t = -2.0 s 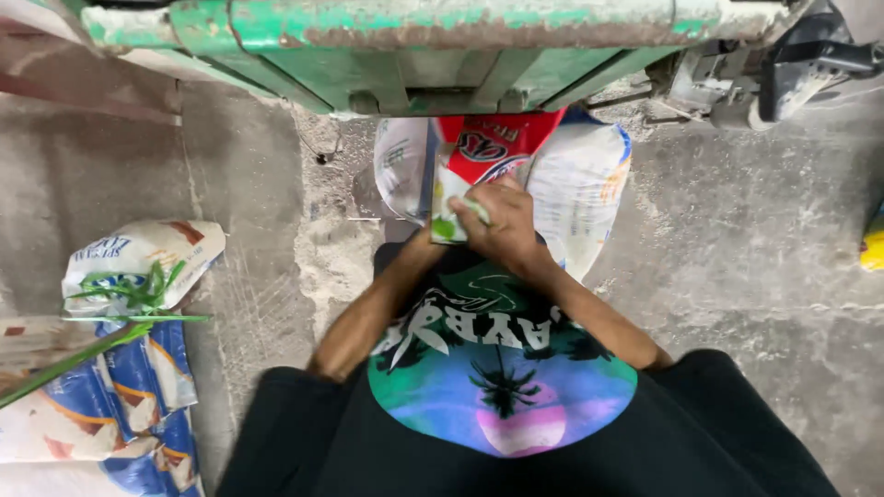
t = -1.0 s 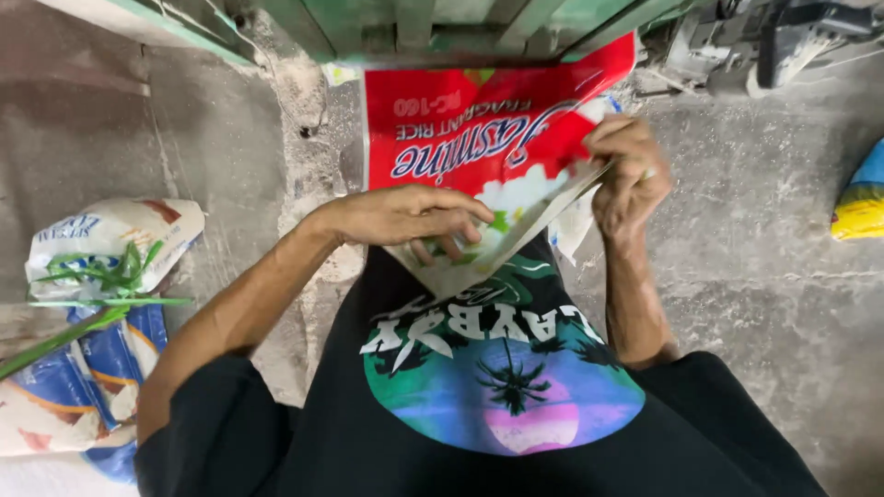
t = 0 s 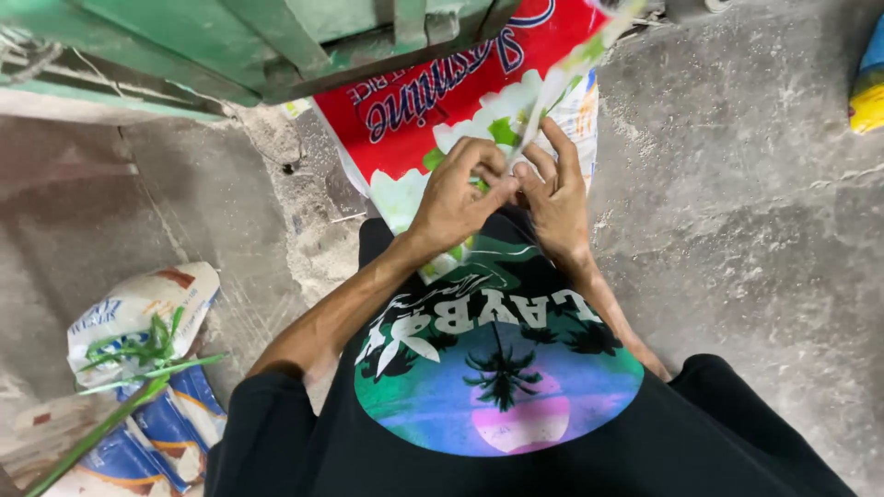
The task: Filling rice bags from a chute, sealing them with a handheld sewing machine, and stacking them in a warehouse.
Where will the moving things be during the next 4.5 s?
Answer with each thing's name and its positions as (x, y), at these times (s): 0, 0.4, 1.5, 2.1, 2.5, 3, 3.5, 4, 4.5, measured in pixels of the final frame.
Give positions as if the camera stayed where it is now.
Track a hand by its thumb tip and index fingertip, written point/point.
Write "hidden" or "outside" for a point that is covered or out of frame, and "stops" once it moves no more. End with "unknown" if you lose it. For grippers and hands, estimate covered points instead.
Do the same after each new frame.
red floral Jasmine rice bag: (463, 110) (478, 93) (520, 106) (477, 92) (474, 91) (417, 112) (426, 118) (539, 84) (566, 108)
left hand: (514, 181)/(499, 163) (525, 172)/(514, 139) (521, 166)/(531, 154) (516, 146)/(526, 132) (526, 147)/(527, 125) (525, 110)/(518, 101) (522, 97)/(519, 100) (563, 172)/(573, 121) (531, 178)/(541, 163)
right hand: (520, 164)/(541, 122) (513, 166)/(519, 161) (537, 168)/(519, 169) (532, 146)/(519, 149) (536, 134)/(522, 138) (516, 148)/(505, 114) (488, 182)/(520, 102) (520, 177)/(562, 135) (586, 196)/(561, 173)

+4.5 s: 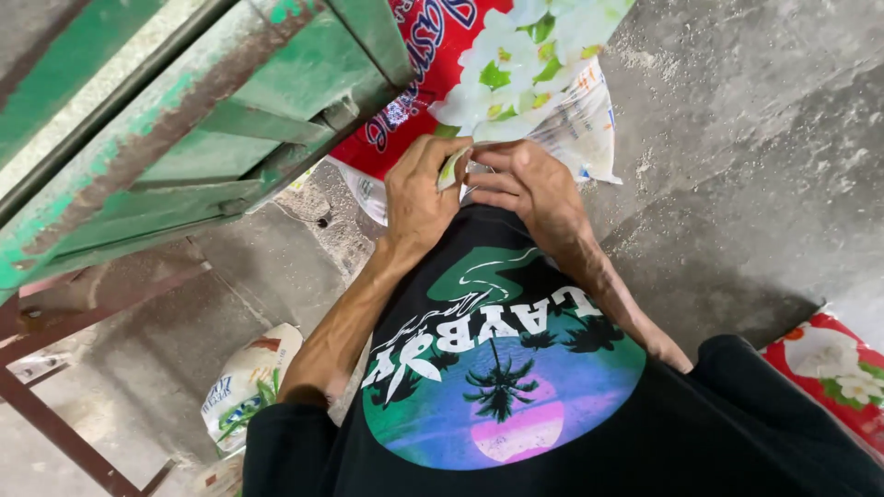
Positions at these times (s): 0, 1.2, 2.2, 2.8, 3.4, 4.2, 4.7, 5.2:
red floral Jasmine rice bag: (463, 76) (436, 94) (447, 82) (364, 162) (374, 173) (329, 90) (318, 92) (337, 64)
left hand: (466, 159)/(465, 141) (476, 183)/(466, 145) (425, 260)/(419, 248) (383, 245)/(342, 213) (375, 261)/(377, 255) (159, 135)/(156, 128) (170, 132)/(168, 125) (227, 102)/(202, 85)
right hand: (527, 148)/(501, 135) (481, 160)/(464, 132) outside (431, 181)/(429, 170) (444, 187)/(446, 191) outside outside outside

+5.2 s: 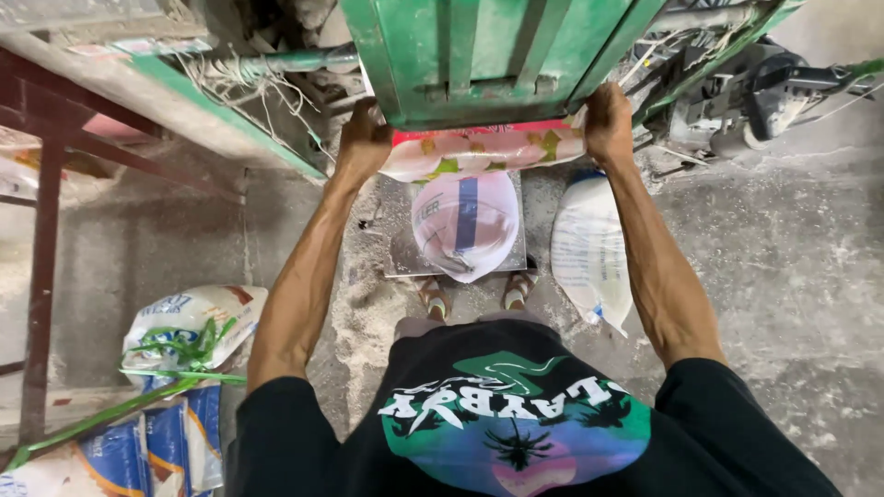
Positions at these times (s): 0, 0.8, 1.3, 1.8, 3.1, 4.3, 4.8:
red floral Jasmine rice bag: (481, 149) (465, 181) (479, 167) (497, 227) (467, 190) (426, 181) (439, 177)
green chute gate lever: hidden (648, 28) hidden hidden outside outside outside
left hand: (385, 120)/(376, 98) (371, 146)/(362, 138) (386, 147)/(381, 142) (428, 256)/(411, 209) (512, 243)/(500, 252) (482, 216)/(483, 218) (494, 249)/(493, 246)
right hand: (592, 88)/(585, 81) (564, 128)/(569, 127) (581, 131)/(585, 131) (571, 228)/(571, 227) outside (636, 29)/(650, 30) outside

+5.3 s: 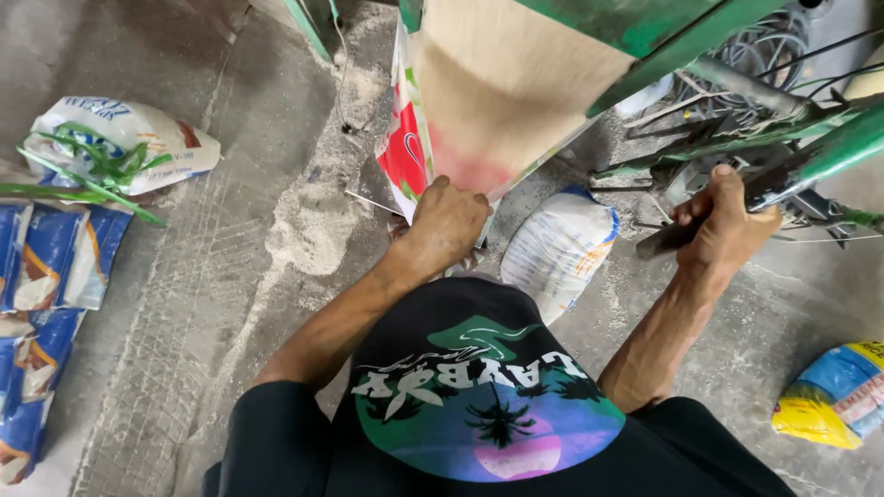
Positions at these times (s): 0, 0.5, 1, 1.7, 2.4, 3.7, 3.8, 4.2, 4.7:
red floral Jasmine rice bag: (442, 152) (463, 151) (461, 173) (439, 167) (463, 170) (491, 194) (486, 195) (452, 180) (407, 168)
green chute gate lever: (787, 179) (773, 45) hidden hidden hidden hidden hidden hidden hidden
left hand: (474, 235)/(472, 223) (475, 242)/(471, 233) (400, 215)/(417, 173) (380, 177)/(355, 171) (470, 258)/(468, 246) (417, 111)/(411, 68) (414, 100)/(413, 71) (348, 74)/(350, 59) (319, 77)/(333, 85)
right hand: (724, 166)/(722, 190) (718, 37)/(737, 35) (501, 244)/(515, 194) (509, 242)/(529, 238) (781, 16)/(744, 9) (600, 187)/(638, 151) (612, 185)/(630, 180) (571, 181)/(564, 176) (541, 154)/(532, 137)

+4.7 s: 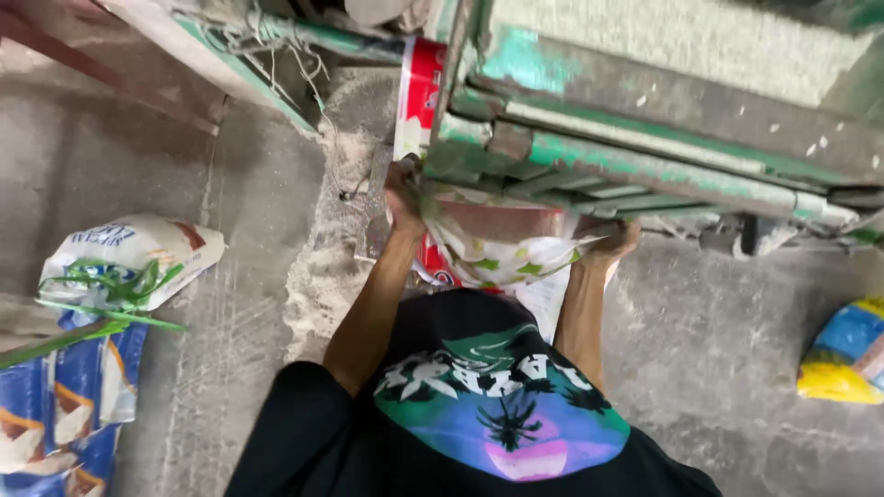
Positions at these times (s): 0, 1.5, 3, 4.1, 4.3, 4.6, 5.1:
red floral Jasmine rice bag: (497, 246) (483, 194) (521, 199) (506, 225) (506, 214) (512, 227) (502, 239)
green chute gate lever: hidden hidden (801, 64) (795, 151) (794, 166) (779, 167) (755, 169)
left hand: (398, 170)/(410, 175) (402, 91)/(407, 86) (558, 230)/(553, 230) (540, 310)/(537, 284) (528, 287)/(524, 287) (571, 304)/(580, 263) (614, 336)/(635, 263)
right hand: (632, 219)/(621, 203) (628, 172)/(612, 170) (721, 87)/(725, 87) (729, 155)/(733, 141) (723, 166)/(722, 161) (727, 158)/(727, 153) (714, 135)/(719, 128)

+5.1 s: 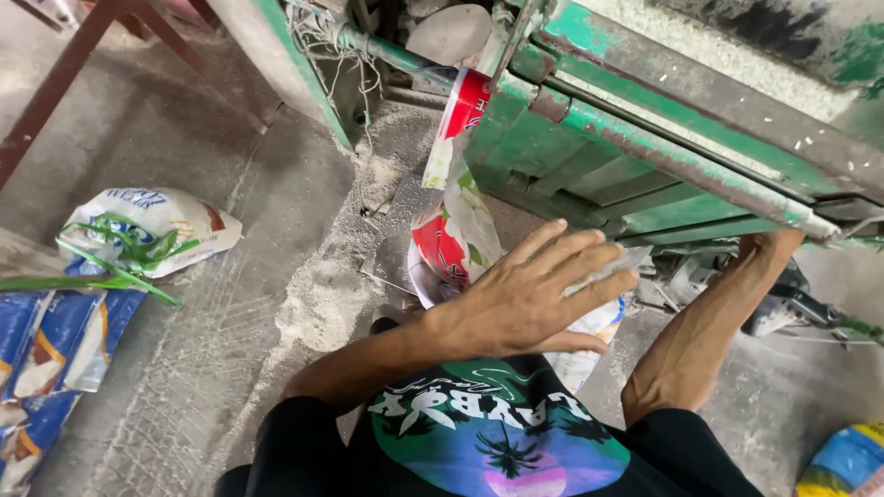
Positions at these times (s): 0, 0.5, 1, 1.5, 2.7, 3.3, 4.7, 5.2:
red floral Jasmine rice bag: (477, 235) (477, 235) (477, 235) (464, 256) (470, 237) (542, 292) (538, 246) (532, 257)
green chute gate lever: (766, 204) (742, 204) (780, 173) hidden hidden hidden hidden hidden
left hand: (599, 351)/(628, 273) (472, 206)/(428, 153) (418, 191)/(380, 156) (384, 178)/(371, 152) (351, 177)/(368, 162) (404, 216)/(396, 236) (483, 194)/(483, 199) (484, 219)/(485, 204)
right hand: (726, 166)/(732, 161) (688, 200)/(707, 190) (687, 149)/(693, 143) (558, 238)/(591, 209) (577, 249)/(571, 234) (591, 300)/(564, 302) (596, 308)/(593, 297) (582, 318)/(593, 321)

